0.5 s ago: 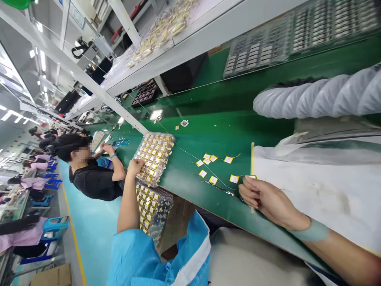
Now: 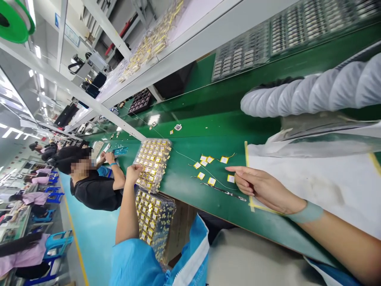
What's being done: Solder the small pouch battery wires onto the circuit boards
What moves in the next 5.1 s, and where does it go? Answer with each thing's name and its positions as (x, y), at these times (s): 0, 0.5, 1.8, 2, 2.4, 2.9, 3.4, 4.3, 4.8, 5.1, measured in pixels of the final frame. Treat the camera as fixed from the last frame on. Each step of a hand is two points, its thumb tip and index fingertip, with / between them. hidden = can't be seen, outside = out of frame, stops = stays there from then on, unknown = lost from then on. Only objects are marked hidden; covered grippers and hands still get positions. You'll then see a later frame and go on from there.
yellow pouch battery: hidden hidden (168, 156) (213, 165) (228, 157) (241, 159) (224, 161) hidden hidden hidden
left hand: (141, 160)/(140, 162) (153, 153)/(151, 155) (170, 152)/(166, 150) (217, 165)/(210, 159) (228, 149)/(220, 149) (242, 156)/(234, 156) (225, 154)/(219, 157) (195, 152)/(190, 148) (160, 150)/(156, 151) (159, 157)/(156, 158)
right hand: (232, 169)/(224, 168) (236, 168)/(228, 173) (233, 169)/(225, 179) (231, 169)/(231, 182) (241, 161)/(240, 178) (244, 159)/(240, 174) (234, 168)/(235, 181) (236, 168)/(232, 180) (239, 165)/(252, 184) (234, 170)/(231, 178)

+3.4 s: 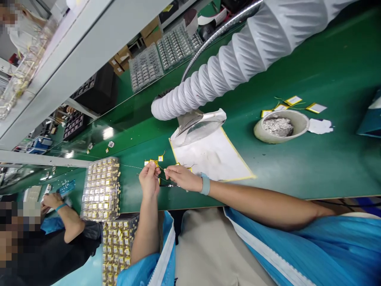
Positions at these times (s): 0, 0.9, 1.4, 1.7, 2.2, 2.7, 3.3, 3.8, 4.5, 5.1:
yellow pouch battery: hidden hidden hidden hidden hidden hidden (110, 191) (161, 173) (158, 171) (162, 166)
left hand: (153, 161)/(154, 163) (136, 165)/(132, 163) (108, 174)/(106, 176) (110, 182)/(108, 184) (99, 193)/(100, 196) (106, 196)/(104, 198) (109, 188)/(110, 187) (163, 173)/(159, 168) (157, 170)/(156, 167) unknown
right hand: (162, 170)/(168, 180) (162, 170)/(166, 179) (162, 168)/(177, 177) (160, 173)/(165, 179) (160, 176)/(165, 182) (161, 170)/(169, 179) (159, 176)/(163, 182) (160, 168)/(170, 178) (160, 170)/(169, 181) (165, 161)/(167, 175)

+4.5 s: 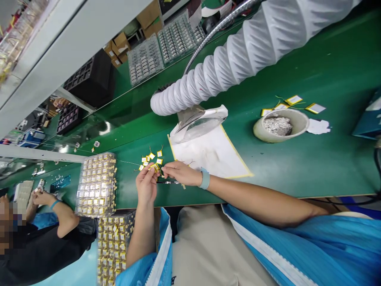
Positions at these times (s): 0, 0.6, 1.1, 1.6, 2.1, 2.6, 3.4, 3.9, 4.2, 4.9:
yellow pouch battery: (156, 168) (159, 162) (148, 159) hidden hidden hidden hidden hidden hidden hidden
yellow pouch battery: hidden hidden hidden hidden hidden hidden (141, 169) (148, 158) (158, 161) hidden
right hand: (158, 166)/(166, 178) (163, 158)/(165, 171) (160, 172)/(167, 180) (163, 170)/(176, 179) (159, 176)/(168, 182) (167, 181)/(161, 179) (158, 169)/(162, 179) (160, 165)/(166, 176) (160, 164)/(166, 175) (158, 180)/(168, 187)

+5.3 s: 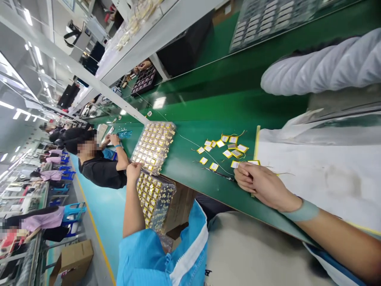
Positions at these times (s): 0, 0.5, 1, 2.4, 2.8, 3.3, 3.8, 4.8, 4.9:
yellow pouch battery: hidden hidden hidden (228, 145) (235, 150) (236, 148) (237, 147) hidden hidden
left hand: (141, 159)/(139, 161) (138, 158)/(137, 160) (154, 161)/(151, 164) (227, 139)/(222, 140) (232, 147)/(223, 145) unknown
right hand: (233, 163)/(249, 178) (231, 163)/(248, 178) (232, 160)/(248, 178) (242, 150)/(244, 167) (249, 147)/(240, 164) (246, 150)/(244, 164) (246, 148)/(245, 164) (233, 160)/(248, 178) (234, 161)/(243, 176)

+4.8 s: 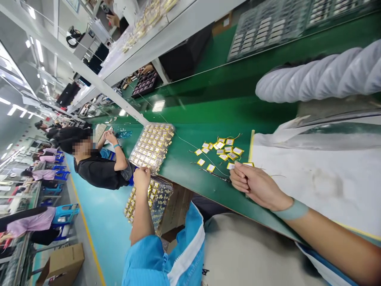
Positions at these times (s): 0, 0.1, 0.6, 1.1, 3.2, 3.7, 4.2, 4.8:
yellow pouch battery: hidden hidden (191, 158) (231, 148) hidden hidden hidden hidden
left hand: (149, 167)/(148, 168) (150, 167)/(148, 169) (191, 155)/(187, 153) (229, 143)/(224, 144) unknown
right hand: (230, 160)/(244, 177) (231, 161)/(239, 176) (234, 159)/(236, 177) (237, 153)/(239, 169) unknown

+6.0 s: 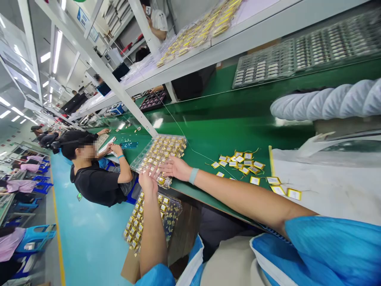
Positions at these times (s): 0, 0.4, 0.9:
right hand: (167, 155)/(162, 161) (166, 143)/(163, 147) (171, 144)/(175, 139)

